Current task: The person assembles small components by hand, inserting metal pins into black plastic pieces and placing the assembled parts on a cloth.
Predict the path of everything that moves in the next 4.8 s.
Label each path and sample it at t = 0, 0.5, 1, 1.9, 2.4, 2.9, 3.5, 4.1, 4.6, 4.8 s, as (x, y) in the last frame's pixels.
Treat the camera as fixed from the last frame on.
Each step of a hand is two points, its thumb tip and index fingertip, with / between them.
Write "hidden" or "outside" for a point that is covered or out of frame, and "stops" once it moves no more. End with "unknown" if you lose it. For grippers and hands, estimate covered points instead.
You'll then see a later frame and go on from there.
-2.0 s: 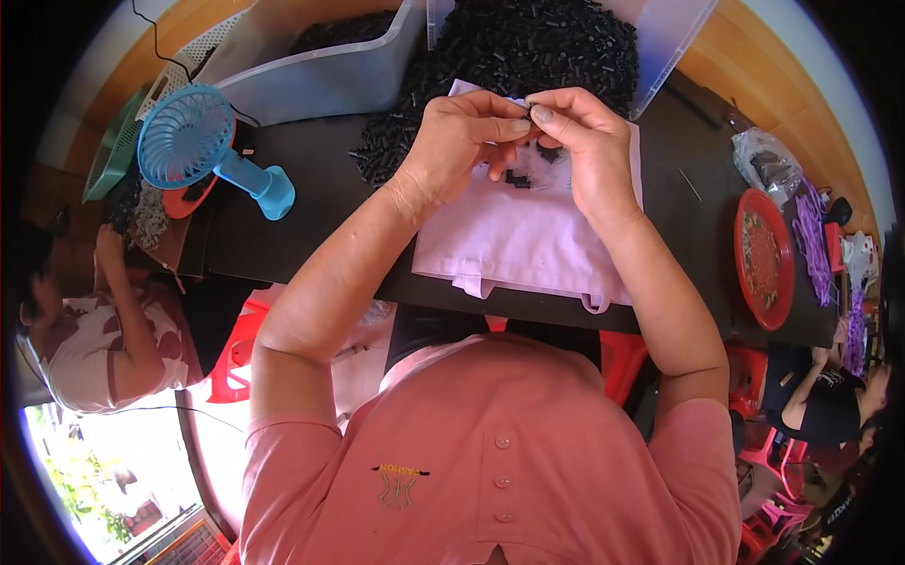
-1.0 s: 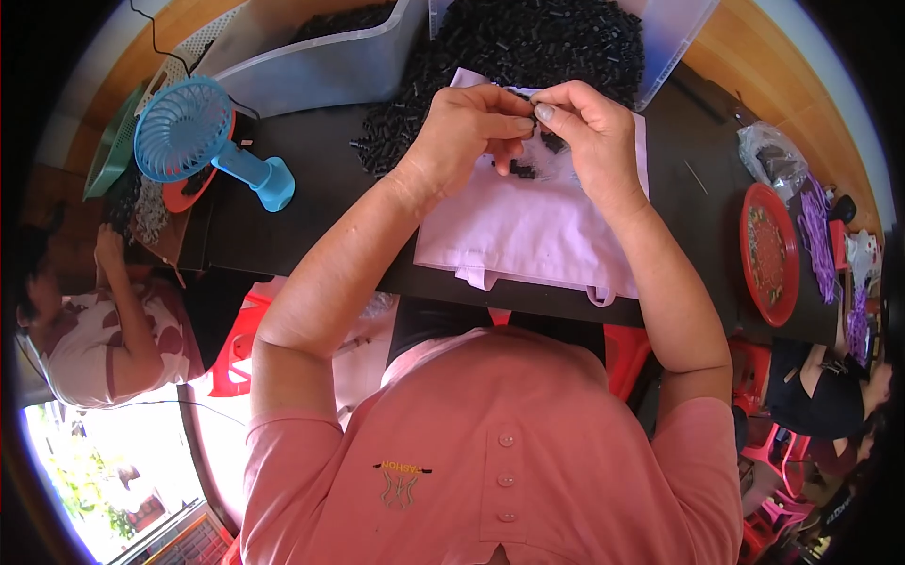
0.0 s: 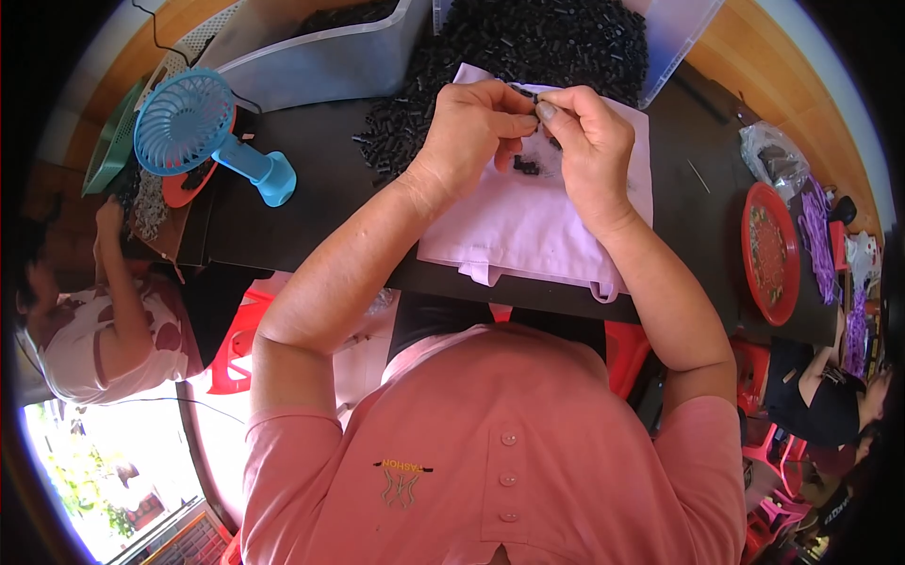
left hand: (533, 118)/(535, 117) (524, 116)/(527, 116) (531, 104)/(534, 113) (525, 89)/(536, 111) (522, 100)/(529, 110) (526, 112)/(526, 112) (528, 105)/(534, 117) (528, 107)/(540, 121) outside (429, 43)/(425, 37)
right hand: (546, 107)/(544, 103) (536, 116)/(536, 110) (526, 127)/(545, 111) (520, 125)/(538, 97) (521, 136)/(528, 95) (520, 132)/(526, 101) (525, 136)/(546, 111) (517, 129)/(545, 113) (553, 83)/(563, 66) (566, 78)/(571, 66)

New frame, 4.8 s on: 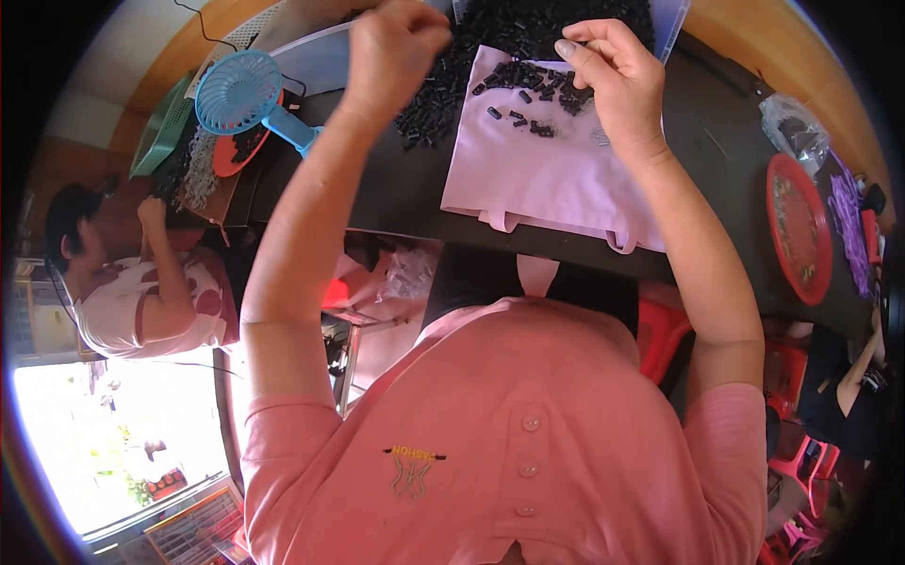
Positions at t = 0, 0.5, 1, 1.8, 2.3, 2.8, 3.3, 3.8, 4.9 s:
small black plastic pieces: hidden hidden hidden hidden (553, 99) (553, 96) (537, 94) (523, 94) (547, 95)
left hand: (443, 28)/(439, 24) (513, 111)/(513, 103) (522, 121)/(526, 113) (527, 116)/(530, 108) (546, 104)/(548, 92) (546, 101)/(547, 80) (493, 96)/(497, 89) (515, 100)/(520, 92) (540, 102)/(543, 88)
right hand: (562, 46)/(566, 36) (569, 61)/(569, 55) (582, 87)/(586, 81) (573, 101)/(579, 97) (558, 98)/(563, 111) (557, 95)/(556, 110) (562, 103)/(565, 106) (564, 105)/(567, 106) (560, 98)/(562, 94)

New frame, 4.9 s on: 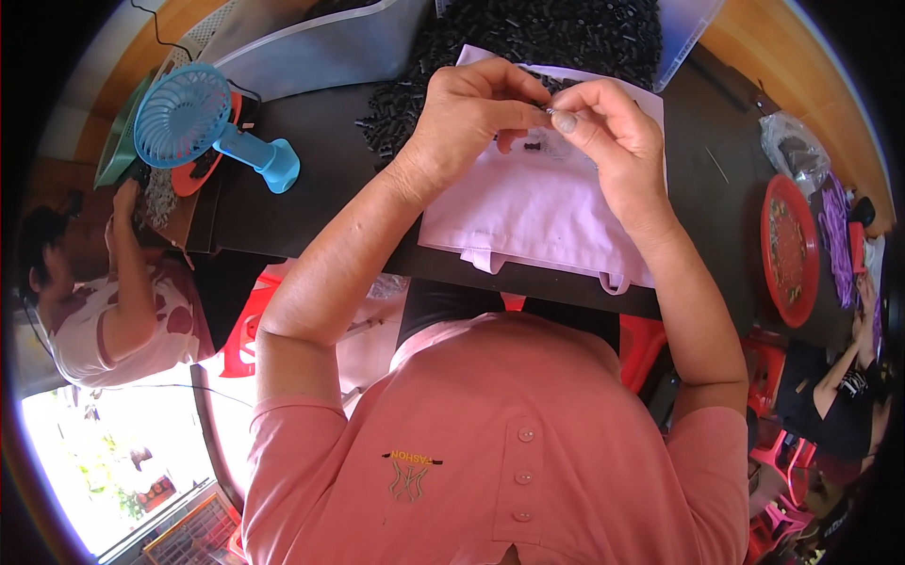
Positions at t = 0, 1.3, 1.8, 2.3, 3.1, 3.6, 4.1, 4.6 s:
small black plastic pieces: (546, 110) (546, 131) (549, 129) (543, 116) (537, 90) (547, 112) stops
left hand: (537, 117)/(541, 101) (537, 136)/(567, 93) (543, 138)/(567, 87) (542, 124)/(546, 72) (531, 98)/(533, 96) (544, 120)/(542, 115) (543, 133)/(545, 124) (540, 124)/(543, 117)
right hand: (562, 115)/(564, 110) (553, 128)/(558, 123) (552, 117)/(557, 120) (553, 131)/(553, 109) (551, 146)/(544, 138) (563, 119)/(563, 110) (558, 125)/(556, 118) (565, 118)/(564, 109)

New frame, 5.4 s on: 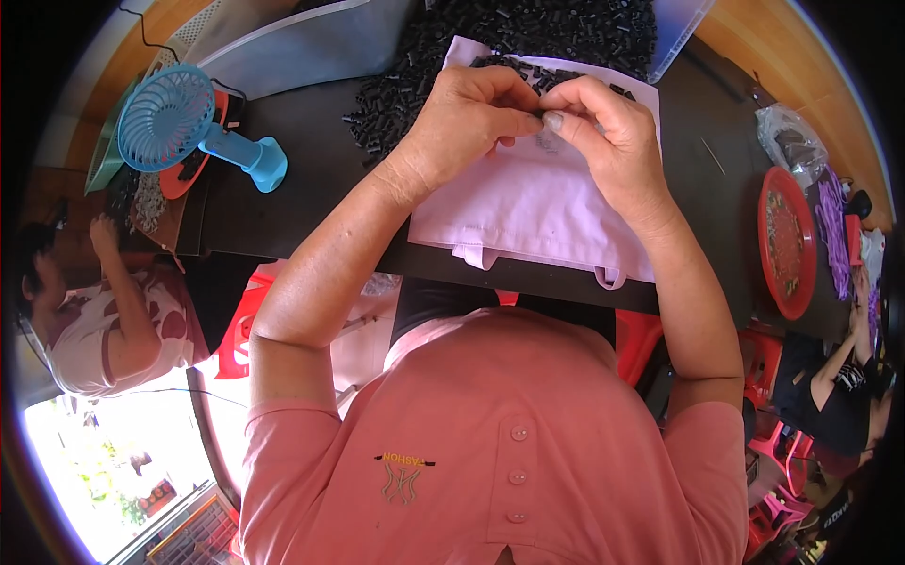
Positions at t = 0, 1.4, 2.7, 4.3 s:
small black plastic pieces: (540, 113) (538, 111) (546, 117) (550, 130)
right hand: (554, 116)/(553, 107) (552, 116)/(550, 107) (563, 116)/(556, 104) (572, 130)/(556, 113)

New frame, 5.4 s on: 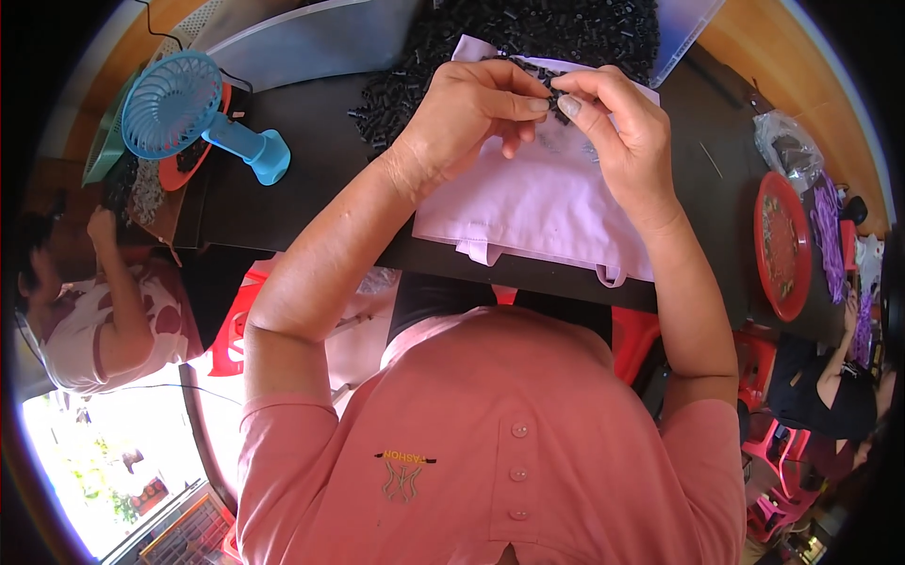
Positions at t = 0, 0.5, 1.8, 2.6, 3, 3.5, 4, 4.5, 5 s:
small black plastic pieces: (553, 102) (561, 109) (568, 114) (522, 64) hidden hidden hidden hidden hidden
left hand: (539, 101)/(545, 101) (549, 113)/(551, 112) (555, 108)/(556, 116) (512, 51)/(510, 64) outside (512, 84)/(519, 69) (510, 95)/(514, 77) (533, 130)/(538, 119) (509, 136)/(514, 125)
right hand: (573, 103)/(565, 87) (576, 104)/(569, 94) (554, 127)/(572, 105) (561, 104)/(583, 67) (622, 74)/(624, 57) (608, 100)/(600, 87) (582, 113)/(570, 100) (590, 123)/(577, 113) (579, 130)/(572, 120)

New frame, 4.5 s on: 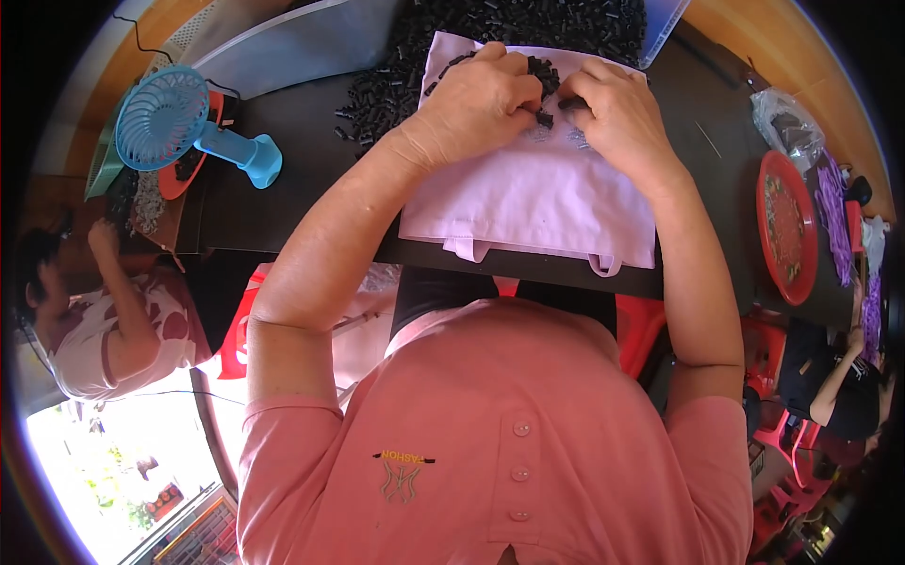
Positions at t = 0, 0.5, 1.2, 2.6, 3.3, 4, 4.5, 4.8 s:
left hand: (522, 117)/(526, 105) (498, 125)/(502, 113) (490, 125)/(492, 113) (508, 113)/(515, 107) (505, 118)/(513, 107) (527, 117)/(530, 106) (521, 115)/(516, 107) (529, 120)/(523, 114)

